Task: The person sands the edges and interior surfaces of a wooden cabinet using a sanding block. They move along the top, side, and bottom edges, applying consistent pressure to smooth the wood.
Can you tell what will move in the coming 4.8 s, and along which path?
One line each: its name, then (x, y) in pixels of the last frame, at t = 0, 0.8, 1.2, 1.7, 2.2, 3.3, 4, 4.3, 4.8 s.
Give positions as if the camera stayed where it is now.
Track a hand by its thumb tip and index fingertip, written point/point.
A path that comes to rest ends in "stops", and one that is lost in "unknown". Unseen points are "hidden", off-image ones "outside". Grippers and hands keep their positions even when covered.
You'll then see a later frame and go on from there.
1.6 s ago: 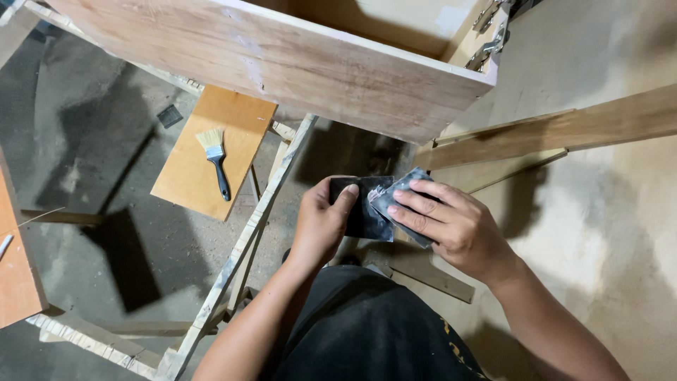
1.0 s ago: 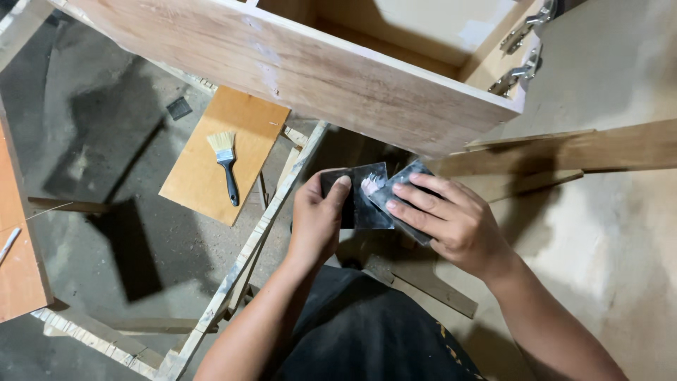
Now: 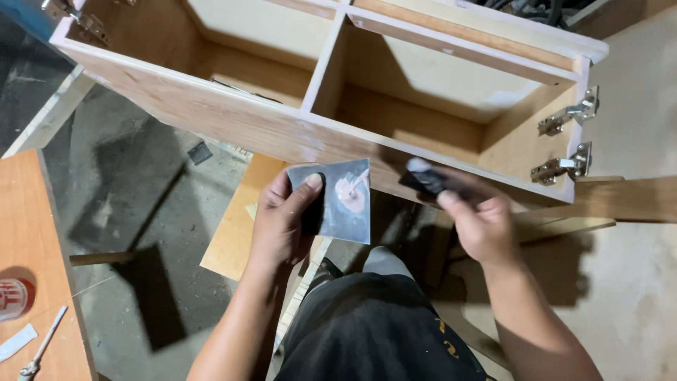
metal scraper plate with a blob of pink putty: (333, 200) (341, 176) (351, 148) (355, 130) (356, 131) (314, 128) (304, 136) stops
thin dark metal scraper blade: (434, 181) (409, 154) (417, 136) (425, 115) (412, 108) outside outside outside (355, 9)
left hand: (319, 178)/(317, 169) (335, 158)/(340, 153) (342, 127)/(347, 124) (340, 109)/(342, 109) (340, 111)/(343, 110) (296, 115)/(300, 117) (287, 122)/(293, 123) stops
right hand: (430, 195)/(424, 169) (411, 152)/(392, 143) (417, 137)/(396, 132) (425, 114)/(407, 108) (427, 102)/(402, 108) outside outside outside (359, 20)/(364, 2)

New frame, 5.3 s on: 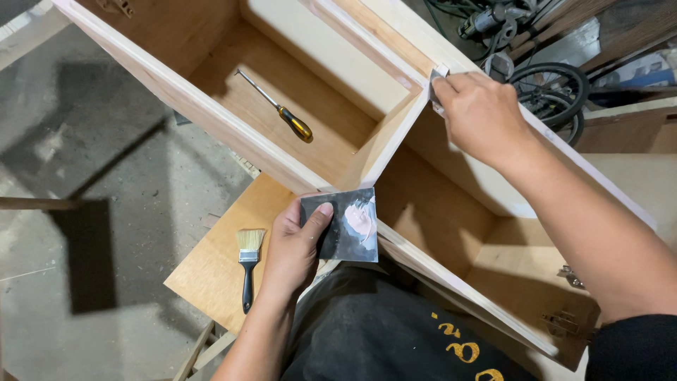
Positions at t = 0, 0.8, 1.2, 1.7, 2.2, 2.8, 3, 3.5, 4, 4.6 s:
thin dark metal scraper blade: (438, 89) (497, 97) (494, 74) (479, 76) (479, 75) (482, 77) (473, 83) (473, 35) (460, 49) (474, 53)
left hand: (327, 205)/(332, 201) (324, 204)/(329, 200) (326, 208)/(329, 200) (328, 211)/(330, 206) (335, 211)/(337, 205) (334, 214)/(336, 208) (335, 214)/(337, 206) (334, 217)/(337, 210) (325, 216)/(329, 212) (323, 217)/(326, 215)
right hand: (459, 106)/(446, 92) (497, 97)/(490, 81) (490, 73)/(489, 56) (478, 74)/(482, 66) (479, 71)/(487, 63) (483, 76)/(489, 58) (471, 85)/(470, 63) (472, 30)/(473, 26) (460, 43)/(455, 37) (474, 49)/(482, 38)

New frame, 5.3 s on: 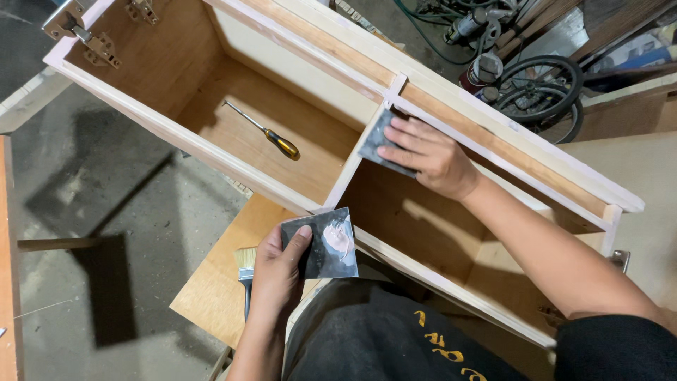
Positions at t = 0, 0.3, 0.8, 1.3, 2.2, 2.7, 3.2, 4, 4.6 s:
metal scraper plate with a blob of pink putty: (320, 244) (320, 246) (316, 250) (317, 250) (312, 249) (312, 250) (314, 250) (307, 252) (318, 253)
thin dark metal scraper blade: (391, 144) (409, 118) (410, 103) (390, 113) (414, 126) (423, 123) (402, 140) (386, 118) (389, 109)
left hand: (306, 229)/(311, 224) (310, 228)/(311, 223) (304, 232)/(307, 226) (304, 231)/(305, 224) (302, 232)/(303, 226) (302, 233)/(303, 227) (305, 232)/(306, 226) (296, 234)/(297, 229) (305, 235)/(308, 228)
right hand: (414, 147)/(381, 152) (428, 120)/(401, 111) (419, 108)/(417, 105) (404, 126)/(387, 111) (426, 135)/(398, 115) (424, 124)/(421, 116) (400, 142)/(405, 121) (396, 125)/(371, 124) (407, 129)/(385, 110)

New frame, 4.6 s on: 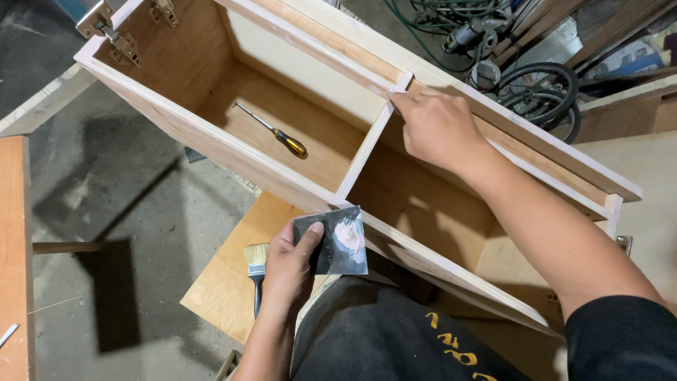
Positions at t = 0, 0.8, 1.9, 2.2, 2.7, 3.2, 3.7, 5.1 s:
metal scraper plate with a blob of pink putty: (331, 241) (316, 215) (294, 217) (292, 217) (295, 217) (297, 219) (297, 223) (294, 224)
thin dark metal scraper blade: (398, 103) (375, 214) (396, 122) (380, 111) (395, 104) (386, 140) (400, 122) (378, 183)
left hand: (319, 223)/(321, 218) (299, 198)/(304, 198) (274, 201)/(277, 198) (271, 204)/(274, 197) (276, 202)/(280, 198) (279, 203)/(283, 198) (278, 208)/(282, 202) (275, 209)/(279, 203)
right hand: (415, 121)/(394, 104) (399, 210)/(358, 221) (404, 125)/(382, 128) (376, 129)/(359, 115) (428, 120)/(386, 105) (408, 139)/(376, 137) (436, 120)/(388, 123) (407, 186)/(372, 177)

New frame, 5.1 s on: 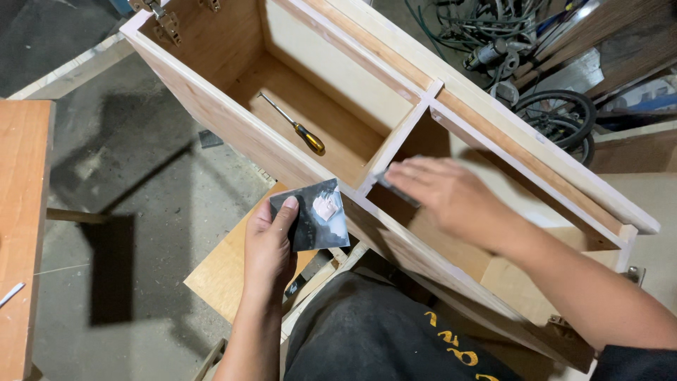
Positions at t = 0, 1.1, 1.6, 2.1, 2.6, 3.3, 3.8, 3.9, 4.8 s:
metal scraper plate with a blob of pink putty: (311, 216) (307, 218) (305, 218) (301, 223) (302, 224) (302, 221) (304, 222) (300, 221) (274, 221)
thin dark metal scraper blade: (400, 185) (404, 160) (399, 190) (399, 155) (395, 155) (413, 171) (409, 190) (431, 177) (364, 248)
left hand: (295, 199)/(299, 194) (290, 201)/(293, 198) (286, 202)/(289, 198) (283, 209)/(286, 203) (284, 208)/(288, 203) (285, 206)/(288, 201) (288, 205)/(293, 201) (285, 206)/(289, 203) (255, 207)/(257, 208)
right hand: (428, 191)/(394, 178) (412, 175)/(391, 156) (429, 205)/(394, 188) (419, 157)/(388, 162) (412, 169)/(392, 147) (422, 183)/(403, 167) (412, 202)/(396, 192) (445, 193)/(423, 176) (376, 263)/(348, 241)

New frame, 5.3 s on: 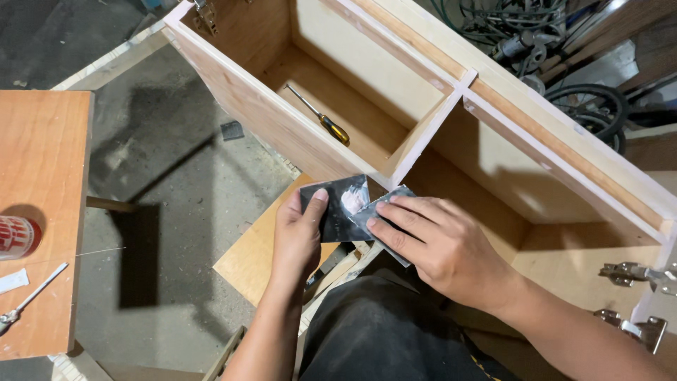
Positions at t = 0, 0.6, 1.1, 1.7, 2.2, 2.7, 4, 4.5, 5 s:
metal scraper plate with a blob of pink putty: (336, 210) (338, 209) (348, 241) (318, 274) (304, 278) (308, 280) (301, 287) stops
thin dark metal scraper blade: (390, 223) (436, 285) (448, 215) (430, 203) (443, 214) (460, 210) hidden (423, 209) (462, 240)
left hand: (322, 191)/(328, 190) (318, 193)/(318, 190) (338, 223)/(340, 221) (310, 251)/(315, 247) (294, 253)/(301, 249) (298, 256)/(305, 252) (291, 264)/(297, 259) stops
right hand: (406, 232)/(372, 224) (463, 293)/(416, 294) (461, 227)/(443, 209) (440, 221)/(429, 203) (455, 229)/(436, 206) (457, 230)/(463, 230) (509, 266)/(508, 268) (424, 232)/(427, 227) (484, 272)/(462, 241)

